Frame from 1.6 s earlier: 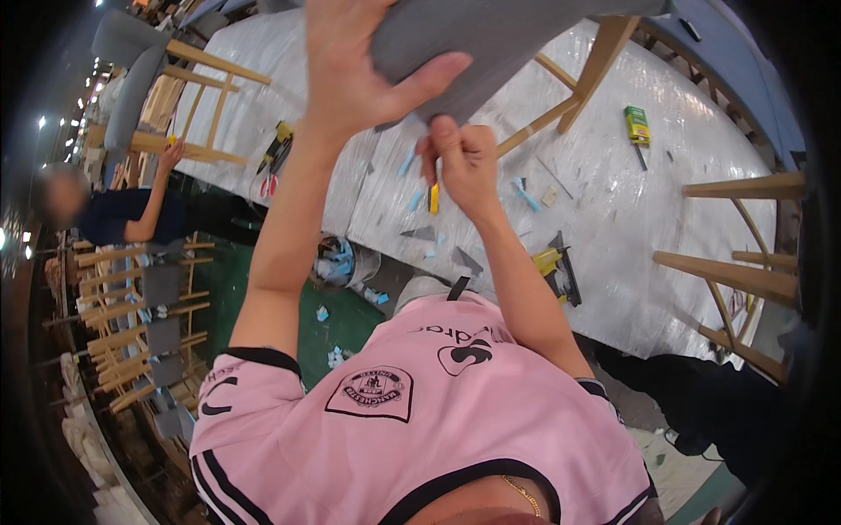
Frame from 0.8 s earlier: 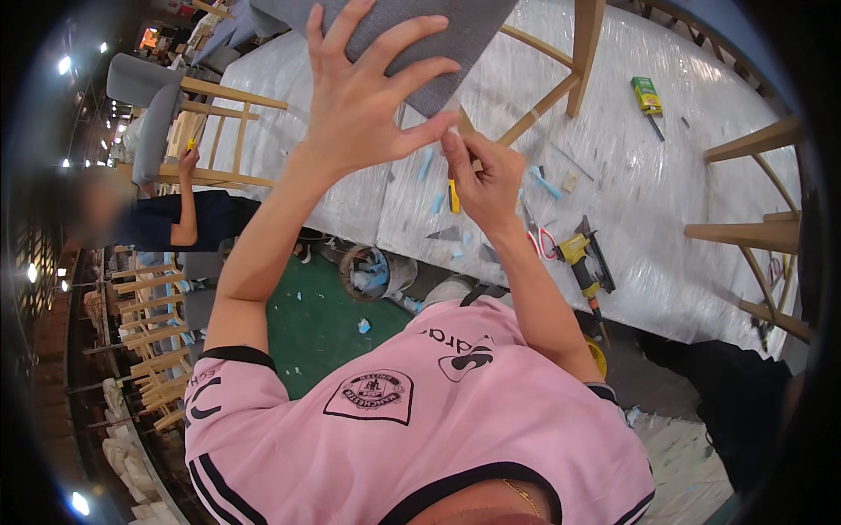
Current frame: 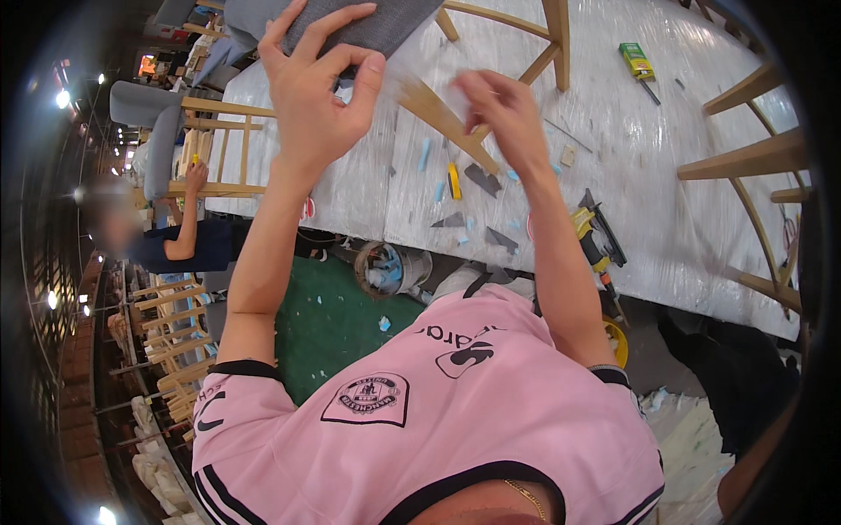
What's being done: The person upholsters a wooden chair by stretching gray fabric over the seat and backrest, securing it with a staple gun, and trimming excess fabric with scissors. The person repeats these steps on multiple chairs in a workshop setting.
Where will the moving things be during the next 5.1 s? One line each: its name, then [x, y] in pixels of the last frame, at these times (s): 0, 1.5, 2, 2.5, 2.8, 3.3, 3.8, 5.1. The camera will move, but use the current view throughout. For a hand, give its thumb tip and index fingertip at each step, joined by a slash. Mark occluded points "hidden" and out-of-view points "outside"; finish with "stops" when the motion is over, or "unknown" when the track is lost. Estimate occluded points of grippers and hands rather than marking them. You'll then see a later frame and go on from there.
long yellow-handled screwdriver: [452, 171] [452, 171] [457, 183] [513, 216] [482, 97] [461, 79] [445, 45] [456, 37]
left hand: [383, 59]/[377, 66] [356, 64]/[352, 74] [373, 50]/[368, 60] [370, 48]/[370, 51] [370, 48]/[367, 51] [382, 62]/[376, 56] [395, 72]/[389, 62] [366, 9]/outside
right hand: [456, 81]/[451, 91] [437, 196]/[442, 188] [478, 200]/[477, 176] [510, 213]/[500, 221] [497, 114]/[505, 125] [473, 91]/[479, 102] [436, 55]/[442, 58] [449, 48]/[470, 50]

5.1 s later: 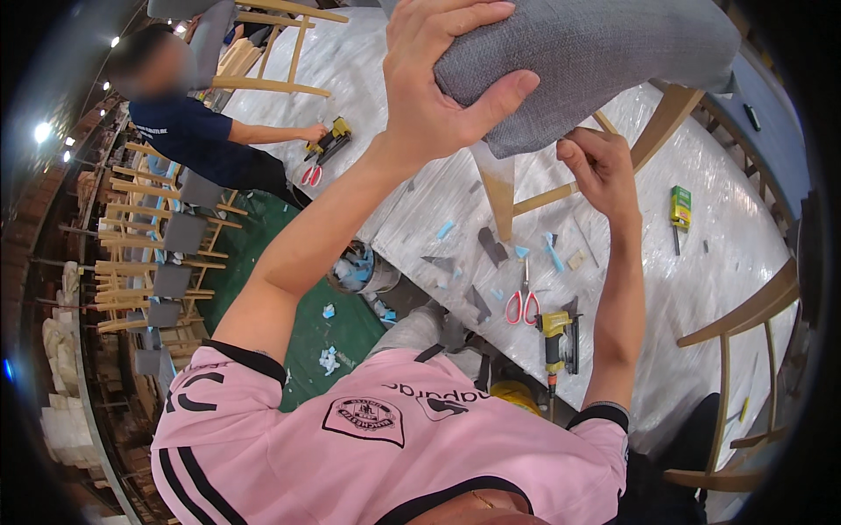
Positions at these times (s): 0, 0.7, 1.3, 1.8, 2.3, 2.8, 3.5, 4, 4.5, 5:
long yellow-handled screwdriver: [568, 142] [598, 252] hidden hidden [605, 264] stops
left hand: [524, 74]/[504, 7] [538, 154]/[439, 74] [481, 117]/[491, 147] [478, 134]/[475, 161] [496, 92]/[498, 16] [512, 79]/[504, 15] outside outside [478, 96]/[424, 33] [463, 101]/[474, 148]
right hand: [554, 145]/[566, 154] [597, 263]/[593, 269] [537, 136]/[500, 178] [526, 157]/[491, 212] [526, 156]/[494, 205] [514, 156]/[491, 202] [506, 154]/[485, 203] [518, 146]/[496, 197] [507, 131]/[483, 180] [507, 125]/[484, 172]

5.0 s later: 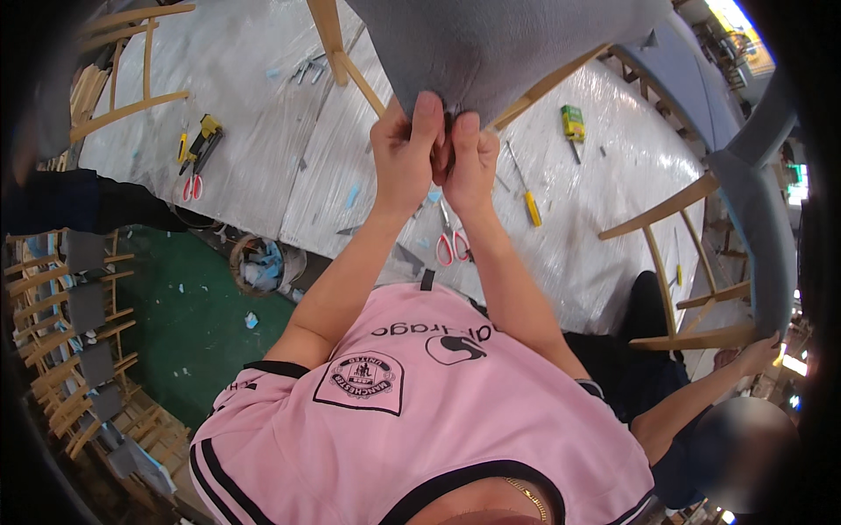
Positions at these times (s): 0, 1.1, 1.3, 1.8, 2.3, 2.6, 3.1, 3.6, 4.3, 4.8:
yellow pneumatic staple gun: [484, 267] [484, 267] [484, 267] [484, 267] [484, 267] [484, 267] [484, 267] [491, 254] [561, 197] [563, 179]
small wooden block: hidden hidden hidden [479, 192] [560, 137] [514, 105] [526, 114] hidden hidden hidden
left hand: [425, 94]/[432, 140] [453, 100]/[439, 72] [437, 101]/[424, 67] [415, 106]/[405, 61] [466, 95]/[458, 65] [475, 98]/[467, 73] [481, 103]/[472, 76] [430, 100]/[424, 67] [433, 93]/[430, 61] [441, 92]/[437, 62]
right hand: [471, 114]/[440, 161] [460, 115]/[439, 165] [465, 141]/[456, 156] [478, 201]/[491, 196] [537, 151]/[543, 151] [500, 123]/[518, 128] [516, 140]/[524, 144] [487, 254]/[502, 245] [520, 208]/[525, 194] [515, 181]/[523, 158]

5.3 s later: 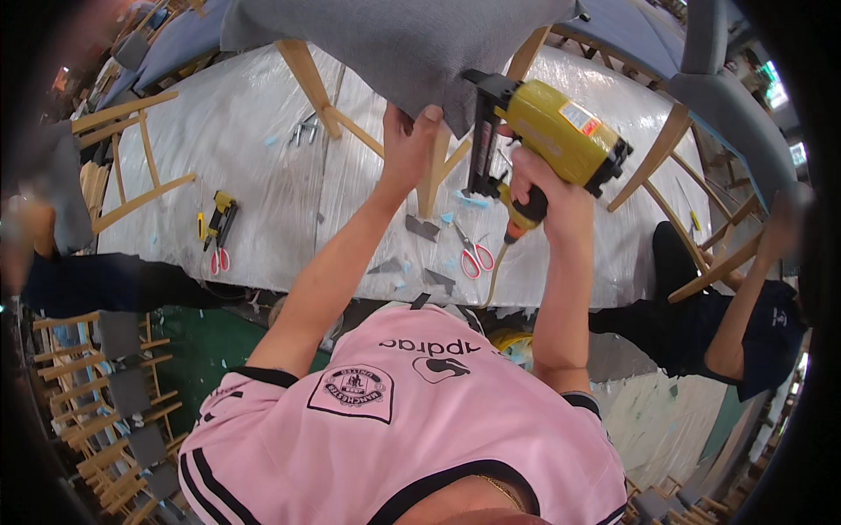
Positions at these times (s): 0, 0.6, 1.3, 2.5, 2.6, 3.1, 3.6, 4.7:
yellow pneumatic staple gun: [541, 138] [403, 164] [501, 237] [538, 247] stops
red and white scissors: [472, 253] [472, 253] [472, 253] [472, 253] [472, 253] [472, 253] [470, 257] [462, 152]
white padding scrap: hidden hidden hidden [492, 110] [492, 110] [492, 110] [492, 110] [467, 117]
left hand: [437, 106]/[420, 84] [456, 123]/[442, 99] [433, 137]/[412, 94] [389, 105]/[384, 96] [391, 114]/[388, 102] [326, 98]/[319, 87] [412, 114]/[330, 63] [415, 121]/[401, 128]
right hand: [513, 162]/[508, 135] [372, 199]/[422, 141] [487, 257]/[508, 228] unknown

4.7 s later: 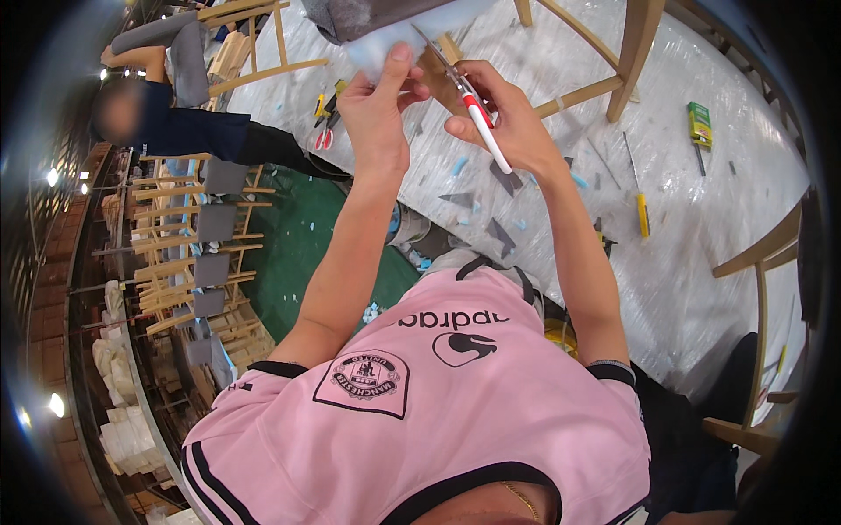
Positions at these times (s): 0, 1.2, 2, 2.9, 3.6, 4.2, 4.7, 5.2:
red and white scissors: [467, 94] hidden outside [453, 17] [557, 174] [573, 393] [468, 207] [420, 161]
white padding scrap: [384, 52] [409, 52] [362, 59] [374, 66] [514, 187] hidden hidden hidden
left hand: [403, 52]/[404, 58] [372, 44]/[396, 42] [415, 48]/[430, 43] [406, 63]/[430, 57] [514, 198]/[503, 203] [499, 163]/[524, 163] [381, 46]/[417, 59] [390, 51]/[423, 61]
right hand: [440, 132]/[456, 77] [514, 93]/[533, 50] [458, 48]/[475, 3] [471, 87]/[497, 4] [537, 191]/[546, 150] [574, 378]/[581, 392] [460, 214]/[521, 193] [402, 179]/[491, 155]

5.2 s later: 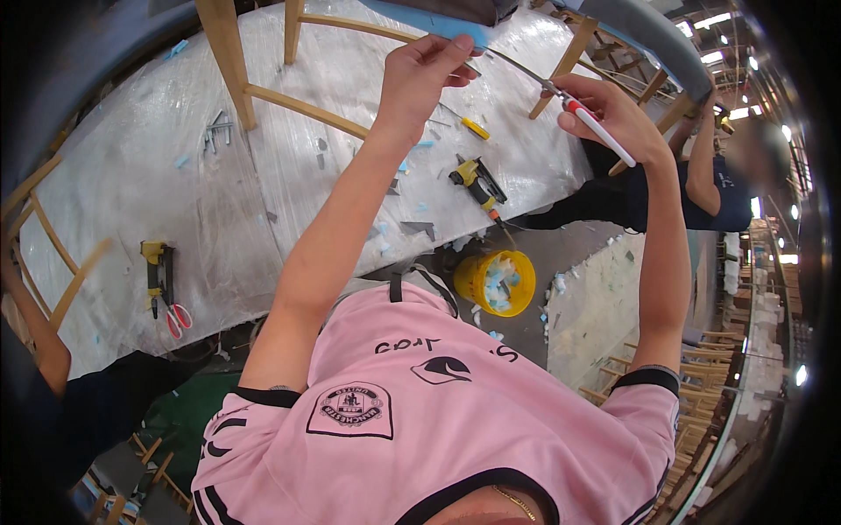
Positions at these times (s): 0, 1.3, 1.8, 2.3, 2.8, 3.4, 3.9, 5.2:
wooden chair with gray upholstery: [361, 20] [361, 20] [361, 20] [361, 20] [361, 20] [361, 20] [361, 20] outside
red and white scissors: [565, 101] [500, 161] [431, 100] [495, 158] [536, 93] [471, 194] [422, 187] [476, 157]
left hand: [469, 40]/[469, 51] [427, 25]/[432, 34] [431, 24]/[423, 41] [455, 33]/[453, 41] [412, 51]/[412, 46] [495, 21]/outside [482, 30]/outside outside
right hand: [552, 121]/[548, 94] [470, 160]/[475, 139] [399, 97]/[413, 84] [467, 163]/[467, 150] [534, 107]/[534, 93] [463, 187]/[461, 190] [419, 193]/[419, 180] [518, 47]/[502, 37]

